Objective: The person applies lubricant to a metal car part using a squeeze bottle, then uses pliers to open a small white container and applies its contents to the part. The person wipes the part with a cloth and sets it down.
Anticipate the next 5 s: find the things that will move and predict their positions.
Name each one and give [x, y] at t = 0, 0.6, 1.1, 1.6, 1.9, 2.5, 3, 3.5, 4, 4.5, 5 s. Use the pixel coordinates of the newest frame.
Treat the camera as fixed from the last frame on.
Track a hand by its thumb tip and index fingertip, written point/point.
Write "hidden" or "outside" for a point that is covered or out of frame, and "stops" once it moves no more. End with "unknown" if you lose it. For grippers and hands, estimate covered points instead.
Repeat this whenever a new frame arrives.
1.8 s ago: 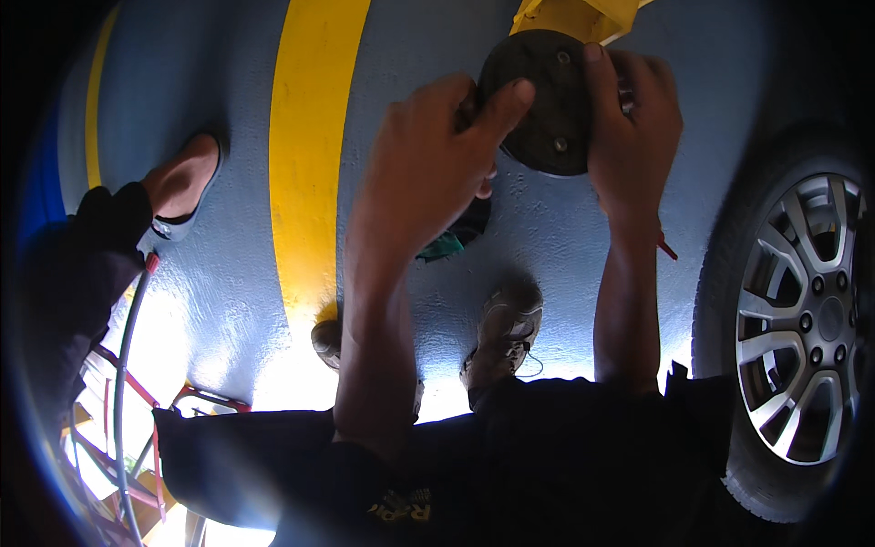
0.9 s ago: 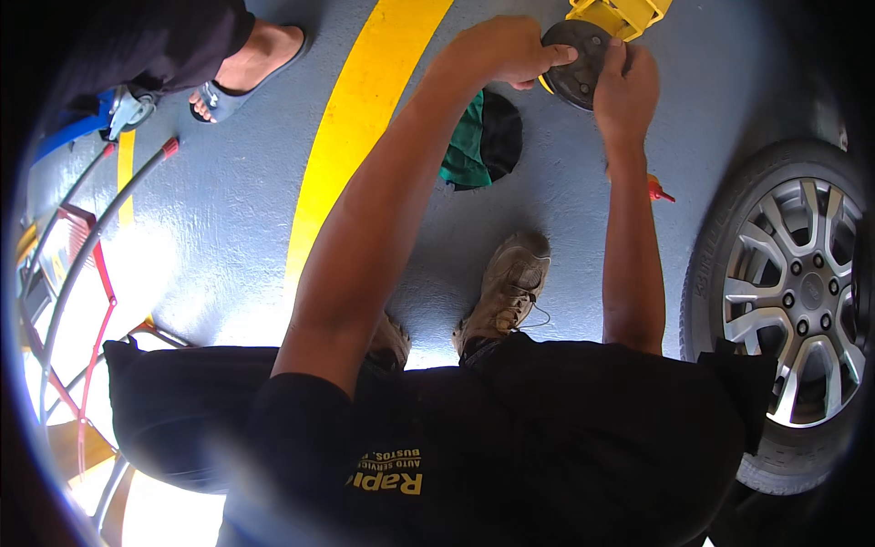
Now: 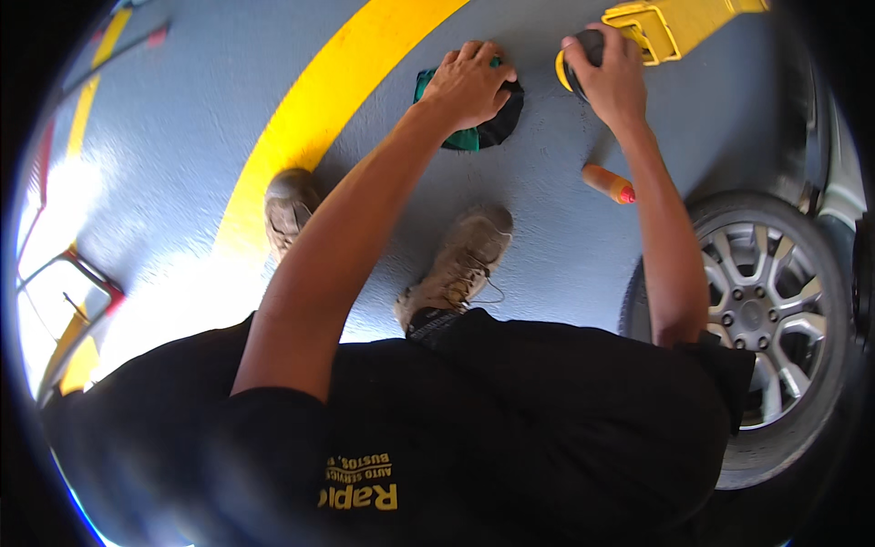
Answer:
round black rubber lift pad: [588, 63] [604, 74] [612, 73] [610, 74] [614, 80] [595, 67] [593, 72] [587, 66] [587, 73] [582, 72] [592, 67]
left hand: [501, 86]/[504, 72] [460, 127]/[465, 92] [458, 123]/[457, 98] [409, 96]/[413, 68] [410, 99]/[416, 72] [421, 103]/[421, 81] [420, 101]/[420, 81] [488, 23]/[515, 36] [491, 34]/[546, 59] [508, 39]/[551, 67] [521, 44]/[555, 68]
right hand: [559, 51]/[591, 24] [607, 104]/[578, 34] [590, 86]/[608, 40] [591, 87]/[610, 38] [590, 67]/[626, 52] [583, 55]/[595, 52] [568, 26]/[590, 34] [555, 40]/[570, 15] [566, 94]/[565, 59] [564, 81]/[566, 40] [573, 66]/[592, 35]

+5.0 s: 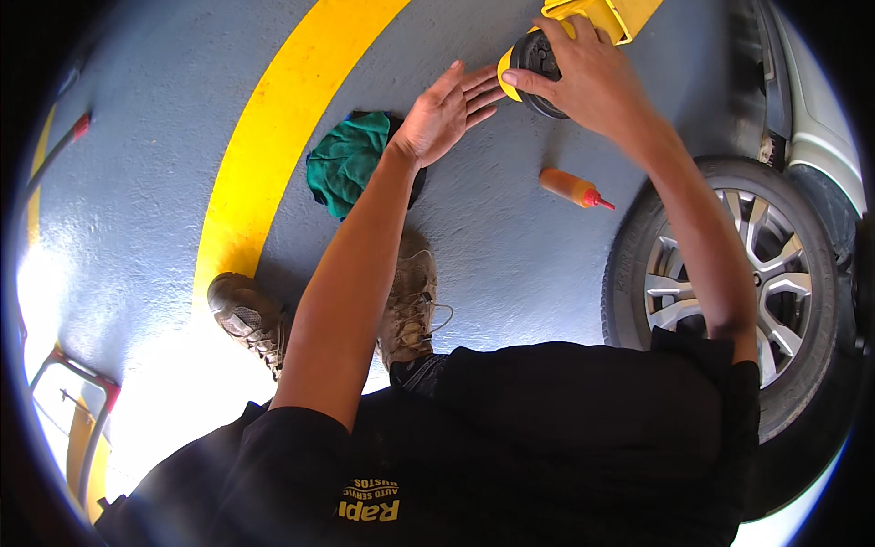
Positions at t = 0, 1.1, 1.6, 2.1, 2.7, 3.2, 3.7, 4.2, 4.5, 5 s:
round black rubber lift pad: [540, 72] [536, 86] [540, 67] [539, 68] [546, 72] [546, 69] [547, 78] [546, 69] [553, 75] [558, 75]
left hand: [458, 60]/[499, 75] [465, 62]/[504, 74] [466, 65]/[500, 75] [463, 65]/[496, 74] [466, 67]/[498, 75] [468, 66]/[503, 75] [470, 67]/[505, 78] [473, 68]/[504, 77] [459, 64]/[496, 69] [322, 52]/[395, 49]
right hand: [518, 75]/[535, 36] [518, 104]/[513, 47] [532, 85]/[546, 34] [530, 95]/[535, 38] [538, 85]/[552, 38] [536, 90]/[537, 36] [529, 108]/[518, 35] [526, 93]/[544, 30] [557, 43]/[584, 39] [378, 187]/[389, 142]

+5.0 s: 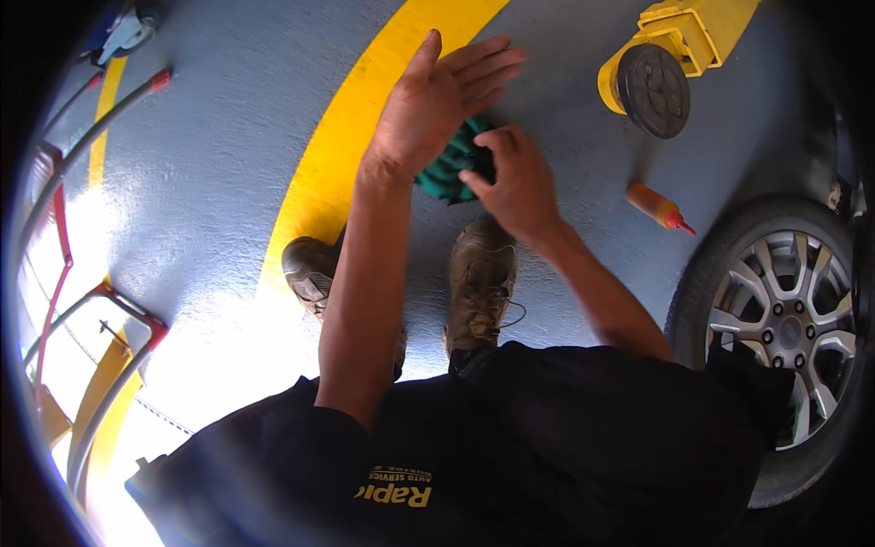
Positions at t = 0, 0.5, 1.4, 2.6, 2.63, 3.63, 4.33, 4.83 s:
round black rubber lift pad: [652, 90] [652, 90] [644, 86] [510, 226] [500, 238] [667, 99] [604, 145] [466, 278]
yellow telescopic lift arm: [686, 33] [686, 33] [703, 40] [644, 114] [638, 119] [693, 25] [682, 53] [615, 127]
green, blue and black cloth: [458, 164] [513, 119] [423, 105] [413, 101] stops
left hand: [429, 36]/[499, 43] [471, 72]/[481, 59] [409, 90]/[387, 75] [516, 194]/[527, 184] [500, 207]/[513, 194] [663, 36]/[648, 51] [623, 76]/[592, 91] [480, 221]/[451, 227]
right hand: [470, 176]/[486, 134] [523, 134]/[530, 82] [655, 60]/[669, 54] [520, 202]/[542, 190] [506, 212]/[529, 195] [674, 48]/[673, 66] [636, 91]/[632, 112] [484, 242]/[505, 248]

